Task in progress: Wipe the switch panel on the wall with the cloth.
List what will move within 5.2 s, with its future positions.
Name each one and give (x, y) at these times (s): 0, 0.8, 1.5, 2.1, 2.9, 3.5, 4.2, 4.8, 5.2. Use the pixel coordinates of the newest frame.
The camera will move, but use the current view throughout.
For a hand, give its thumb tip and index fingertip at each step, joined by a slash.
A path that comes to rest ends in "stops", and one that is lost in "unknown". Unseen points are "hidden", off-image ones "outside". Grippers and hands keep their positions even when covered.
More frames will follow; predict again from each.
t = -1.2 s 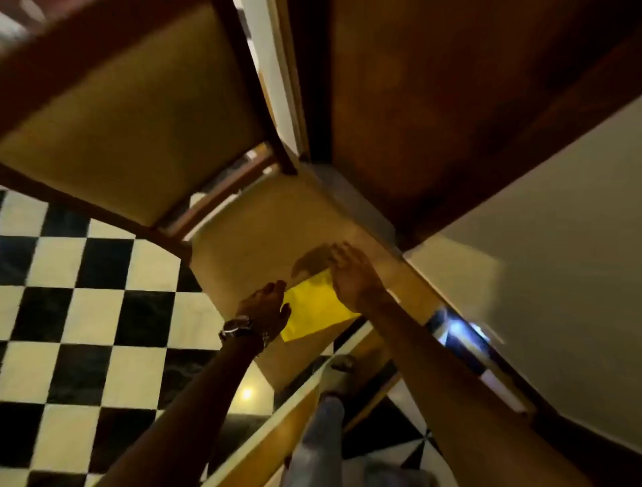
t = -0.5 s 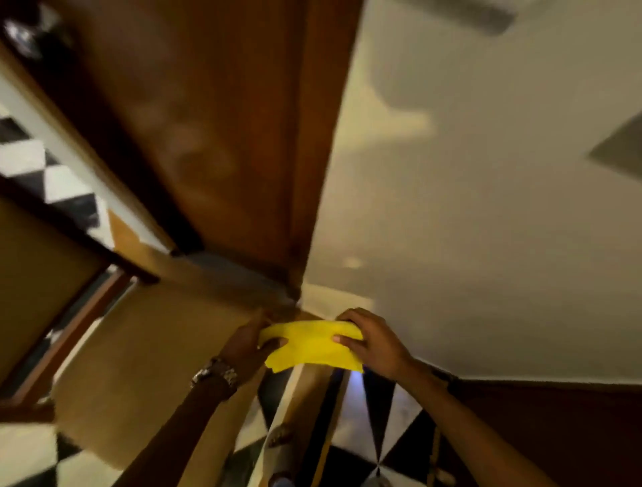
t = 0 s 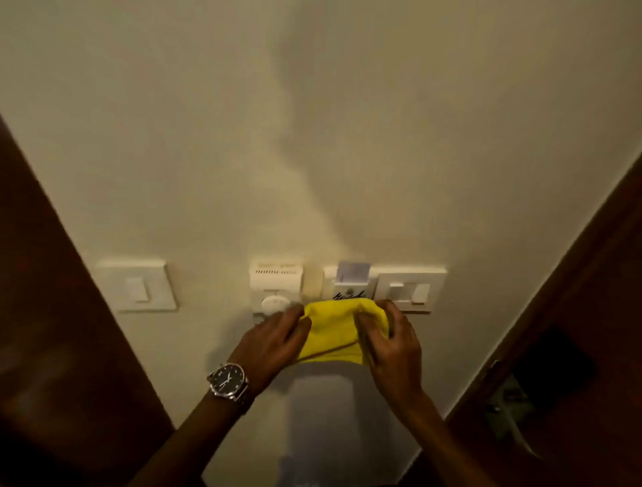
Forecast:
yellow cloth: (335, 328) (336, 313) (343, 306) (338, 310) (334, 306) (343, 310) (367, 290) (356, 294) (350, 294)
left hand: (305, 331)/(305, 319) (331, 152)/(319, 75) (329, 145)/(319, 71) stops
right hand: (365, 325)/(367, 305) (322, 316)/(363, 293) (328, 310)/(362, 286) (325, 320)/(336, 291) (340, 305)/(366, 283) (352, 310)/(376, 294) (331, 290)/(367, 276) (321, 313)/(333, 285) (314, 311)/(325, 282)

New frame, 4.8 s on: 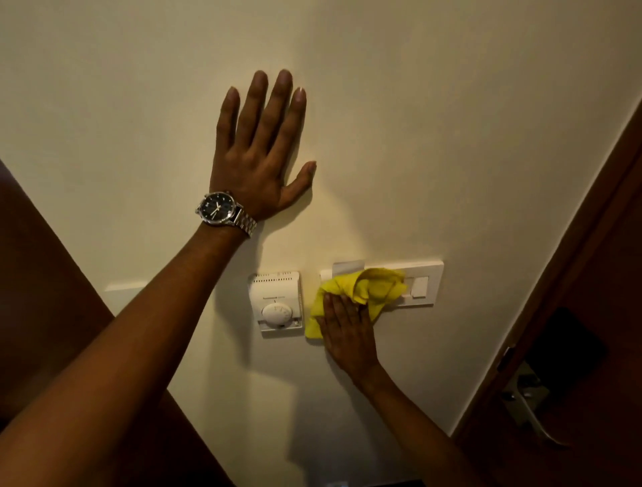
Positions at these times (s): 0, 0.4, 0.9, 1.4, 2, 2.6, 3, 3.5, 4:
yellow cloth: (356, 294) (350, 295) (350, 310) (363, 284) (367, 311) (360, 310) (366, 301) (340, 337) outside
left hand: (307, 153)/(286, 87) (306, 152)/(285, 85) (305, 152)/(284, 87) (307, 154)/(286, 87) (306, 153)/(284, 88) (305, 153)/(285, 87) (307, 155)/(287, 90) (294, 243)/(277, 211) outside
right hand: (324, 316)/(332, 287) (316, 314)/(324, 285) (332, 333)/(321, 313) (337, 307)/(338, 284) (344, 337)/(343, 310) (332, 331)/(334, 308) (333, 325)/(340, 300) (358, 308)/(362, 290) (236, 466)/(251, 426)

